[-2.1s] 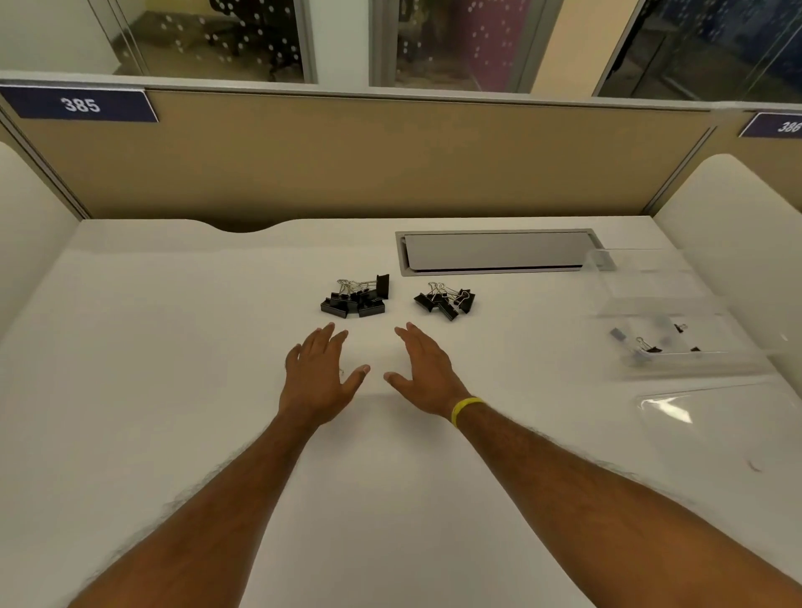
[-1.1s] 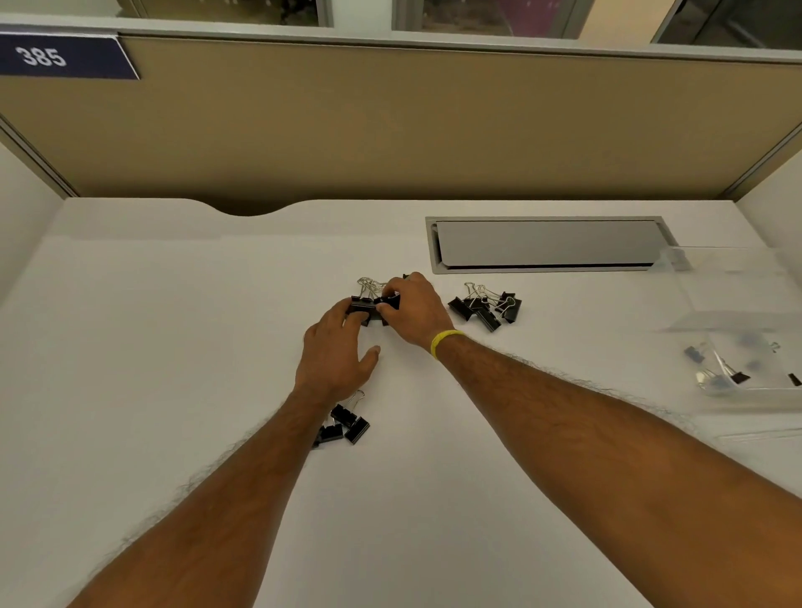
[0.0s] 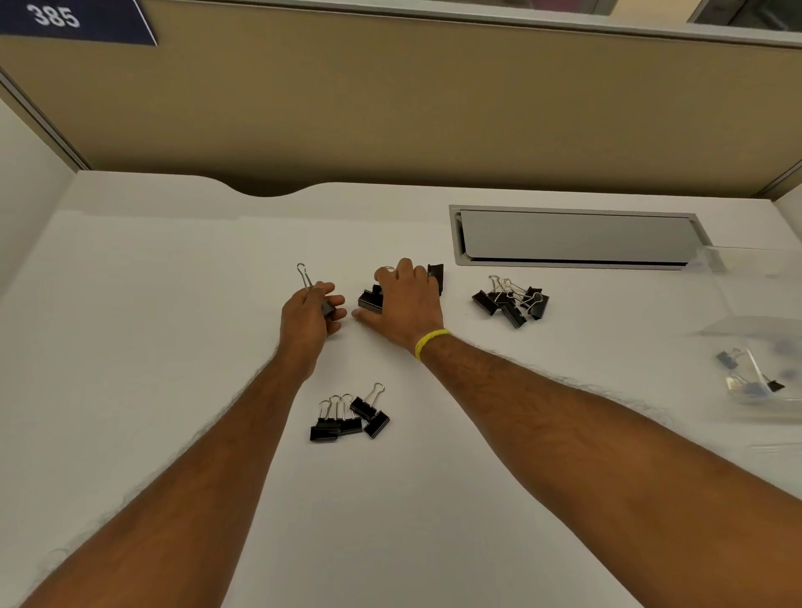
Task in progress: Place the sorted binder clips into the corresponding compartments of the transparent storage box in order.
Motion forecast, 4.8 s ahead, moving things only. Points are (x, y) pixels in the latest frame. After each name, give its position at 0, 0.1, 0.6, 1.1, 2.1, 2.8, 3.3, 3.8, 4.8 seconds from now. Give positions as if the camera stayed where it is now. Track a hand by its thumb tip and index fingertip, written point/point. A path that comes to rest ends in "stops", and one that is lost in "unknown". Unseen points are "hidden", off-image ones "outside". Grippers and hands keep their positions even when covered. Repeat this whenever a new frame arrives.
bunch of large black binder clips: (325, 303) (325, 306) (330, 306) (352, 306) (569, 373) outside (774, 331) (747, 294) (735, 301)
left hand: (320, 288)/(334, 289) (319, 290)/(334, 291) (323, 289)/(338, 292) (335, 273)/(376, 287) (577, 363)/(611, 357) outside outside outside/(779, 261) (762, 346)/(673, 313)
right hand: (357, 309)/(383, 280) (363, 305)/(379, 282) (369, 302)/(366, 295) (357, 309)/(352, 294) (569, 373)/(581, 340) outside outside/(787, 270) (790, 261)/(757, 258) (736, 366)/(742, 326)

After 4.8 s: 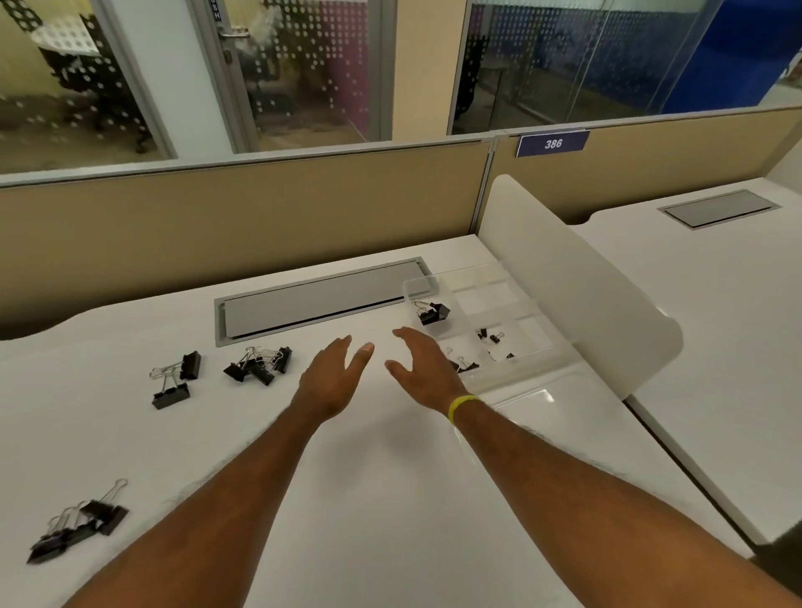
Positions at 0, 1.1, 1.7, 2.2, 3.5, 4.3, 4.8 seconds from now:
pair of large black binder clips: (177, 380) (177, 380) (177, 380) (182, 378) (305, 404) (448, 327) (434, 303)
left hand: (370, 344)/(349, 337) (176, 444)/(151, 416) (173, 389)/(152, 374) (187, 381)/(165, 385) (288, 404)/(300, 405) (431, 359)/(424, 343) (407, 337)/(400, 327)
right hand: (389, 362)/(396, 332) (214, 462)/(225, 399) (192, 376)/(183, 349) (199, 376)/(182, 363) (303, 404)/(298, 395) (444, 317)/(442, 314) (429, 303)/(432, 290)

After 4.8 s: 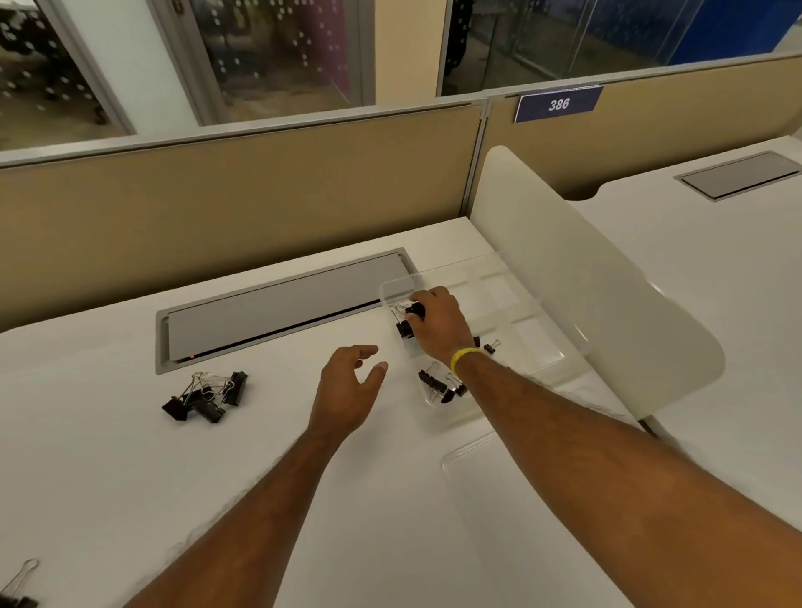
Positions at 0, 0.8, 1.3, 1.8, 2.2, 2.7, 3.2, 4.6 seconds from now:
bunch of medium black binder clips: (205, 397) (205, 397) (205, 397) (205, 397) (205, 397) (205, 397) (205, 397) (143, 466)
left hand: (382, 363)/(374, 348) (366, 401)/(341, 369) (299, 521)/(268, 453) outside/(171, 538) (160, 598)/(145, 520) (172, 490)/(157, 441) (167, 451)/(149, 415) (121, 439)/(167, 423)
right hand: (410, 314)/(413, 296) (412, 383)/(427, 337) (328, 494)/(344, 423) (231, 603)/(253, 510) (211, 570)/(233, 485) (204, 463)/(236, 392) (192, 426)/(220, 360) (131, 490)/(125, 443)

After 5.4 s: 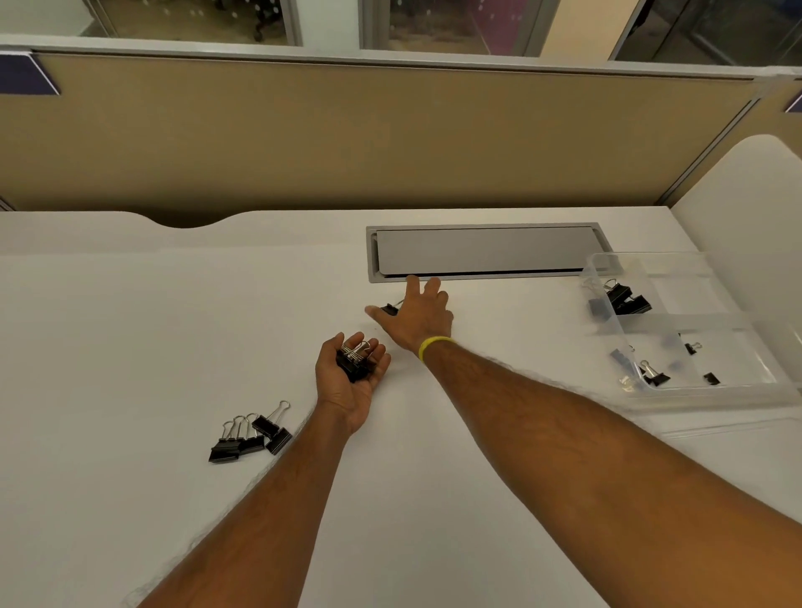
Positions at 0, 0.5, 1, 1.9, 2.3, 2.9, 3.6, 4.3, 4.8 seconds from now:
bunch of medium black binder clips: (355, 361) (351, 359) (368, 359) (516, 420) (603, 396) (712, 366) (693, 280) (661, 287) (661, 287)
left hand: (348, 335)/(369, 338) (344, 333)/(363, 338) (345, 332)/(382, 336) (530, 401)/(562, 409) unknown
right hand: (370, 311)/(413, 280) (389, 322)/(403, 310) (389, 344)/(391, 333) (531, 437)/(532, 390) unknown

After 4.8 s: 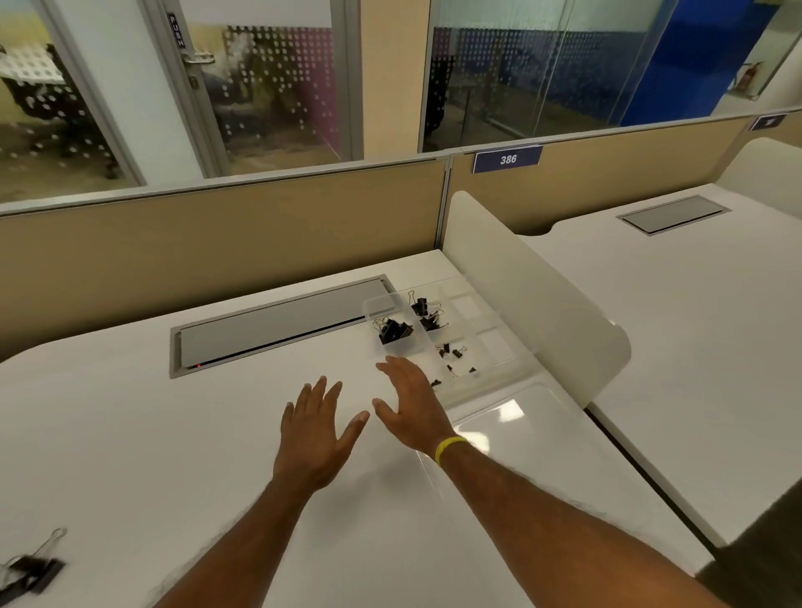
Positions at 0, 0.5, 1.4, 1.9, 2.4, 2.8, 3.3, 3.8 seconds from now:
bunch of black binder clips: (28, 574) (28, 574) (28, 574) (2, 589) outside outside outside outside
left hand: (362, 411)/(337, 379) (272, 517)/(250, 458) outside outside outside outside outside outside
right hand: (376, 399)/(379, 365) (285, 502)/(297, 438) outside/(74, 542) (35, 601)/(23, 557) (51, 594)/(45, 575) outside outside outside

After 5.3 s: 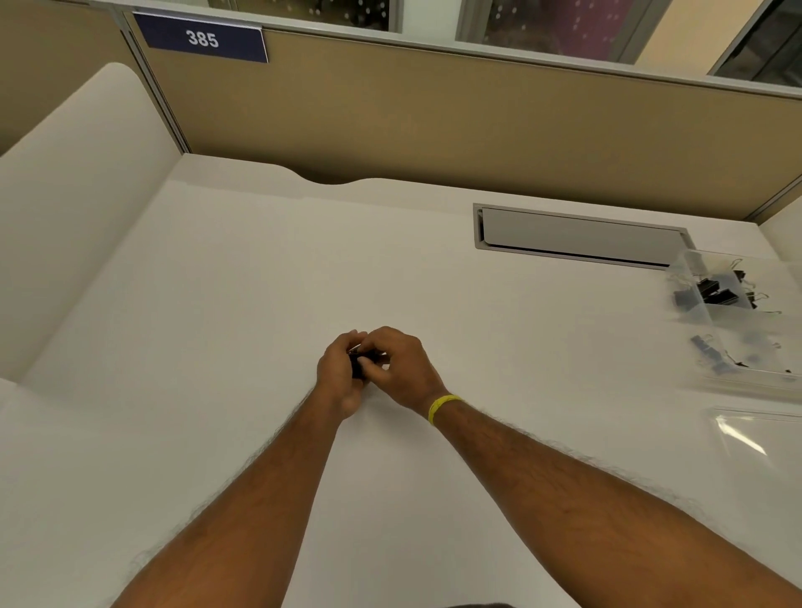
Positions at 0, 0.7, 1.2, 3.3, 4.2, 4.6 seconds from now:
bunch of black binder clips: (361, 364) (340, 364) (349, 367) outside outside outside
left hand: (356, 337)/(370, 338) (342, 339)/(344, 345) (360, 345)/(354, 344) outside (771, 296)/(757, 289) (766, 303)/(741, 293)
right hand: (364, 361)/(357, 355) (385, 354)/(370, 327) (406, 371)/(402, 359) outside outside outside

